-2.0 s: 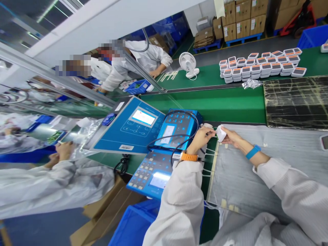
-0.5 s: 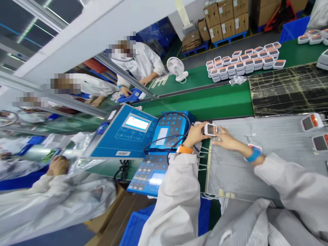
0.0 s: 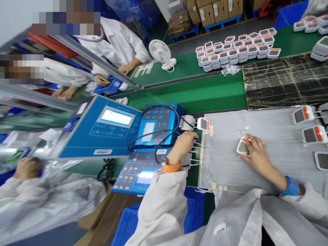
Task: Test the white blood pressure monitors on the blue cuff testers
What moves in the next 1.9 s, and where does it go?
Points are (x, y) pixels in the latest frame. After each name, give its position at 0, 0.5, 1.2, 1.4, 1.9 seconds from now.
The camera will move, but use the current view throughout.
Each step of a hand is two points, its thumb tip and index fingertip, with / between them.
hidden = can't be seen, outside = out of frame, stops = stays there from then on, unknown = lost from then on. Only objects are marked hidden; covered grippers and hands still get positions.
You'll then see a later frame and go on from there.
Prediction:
white and orange blood pressure monitor: (244, 146) (204, 144) stops
left hand: (195, 138)/(197, 137) (199, 142)/(199, 143) (197, 140)/(199, 142) (197, 146)/(198, 146) (198, 145)/(199, 146)
right hand: (240, 153)/(243, 138) (204, 136)/(201, 143) stops

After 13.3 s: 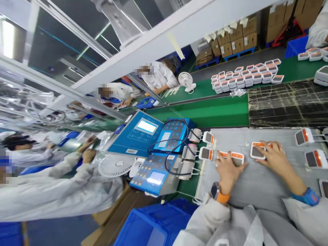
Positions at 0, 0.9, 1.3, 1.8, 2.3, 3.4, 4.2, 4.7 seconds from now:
white and orange blood pressure monitor: (223, 157) (216, 168) (204, 173) (204, 173) (202, 173) stops
left hand: (247, 164)/(230, 152) (197, 169)/(199, 170) (195, 170)/(196, 171) (196, 170)/(197, 171) (196, 175)/(197, 176) (198, 179)/(196, 165) (260, 163)/(258, 148) (303, 144)/(304, 126)
right hand: (257, 157)/(255, 146) (211, 170)/(214, 160) (201, 165)/(199, 170) (200, 165)/(199, 171) (199, 165)/(198, 171) (194, 189)/(200, 166) outside/(322, 145) (317, 137)/(310, 137)

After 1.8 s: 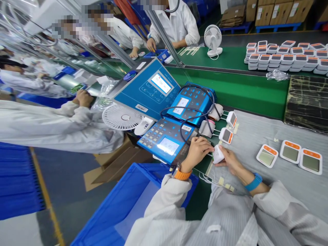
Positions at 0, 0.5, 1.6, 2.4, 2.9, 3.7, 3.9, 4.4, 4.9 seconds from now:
left hand: (214, 149)/(214, 150) (213, 154)/(213, 155) (215, 158)/(215, 144) (298, 166)/(301, 149) outside outside outside outside outside
right hand: (218, 146)/(215, 150) (217, 145)/(214, 150) (211, 168)/(217, 146) outside outside outside outside outside outside

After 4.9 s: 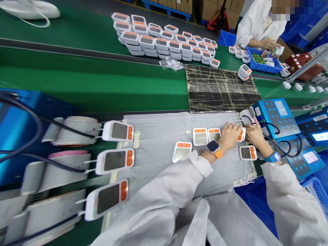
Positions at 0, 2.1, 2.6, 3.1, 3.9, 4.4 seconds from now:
white and orange blood pressure monitor: (214, 135) (214, 135) (214, 135) (214, 135) (223, 130) (227, 124)
white and orange blood pressure monitor: (240, 133) (237, 105) hidden hidden (247, 72) (247, 72)
white and orange blood pressure monitor: (242, 136) (237, 108) hidden hidden (245, 76) (245, 76)
white and orange blood pressure monitor: (248, 153) (238, 111) hidden hidden (243, 80) (243, 80)
left hand: (238, 137)/(241, 129) (226, 170)/(230, 149) unknown
right hand: (246, 132)/(243, 135) (239, 100)/(240, 99) unknown

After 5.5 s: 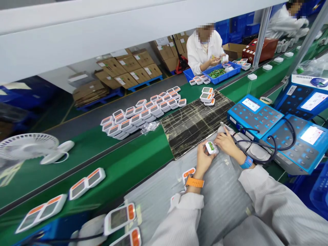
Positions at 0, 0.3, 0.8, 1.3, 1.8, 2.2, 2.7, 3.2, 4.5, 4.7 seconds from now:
white and orange blood pressure monitor: (189, 176) (189, 176) (189, 176) (189, 176) (197, 172) (213, 168) (223, 158) (224, 156) stops
left hand: (216, 155)/(208, 143) (216, 155)/(207, 143) (217, 155)/(208, 143) (219, 150)/(210, 137) (201, 176)/(190, 165) (219, 171)/(210, 157) (228, 165)/(218, 154) (229, 163)/(221, 152) (231, 161)/(223, 150) (231, 162)/(223, 150)
right hand: (216, 143)/(214, 145) (218, 146)/(216, 149) (216, 147)/(216, 150) (219, 144)/(217, 148) (206, 165)/(204, 160) (222, 159)/(218, 153) (229, 149)/(228, 152) (228, 149)/(228, 152) (234, 151)/(230, 156) (232, 152)/(231, 156)

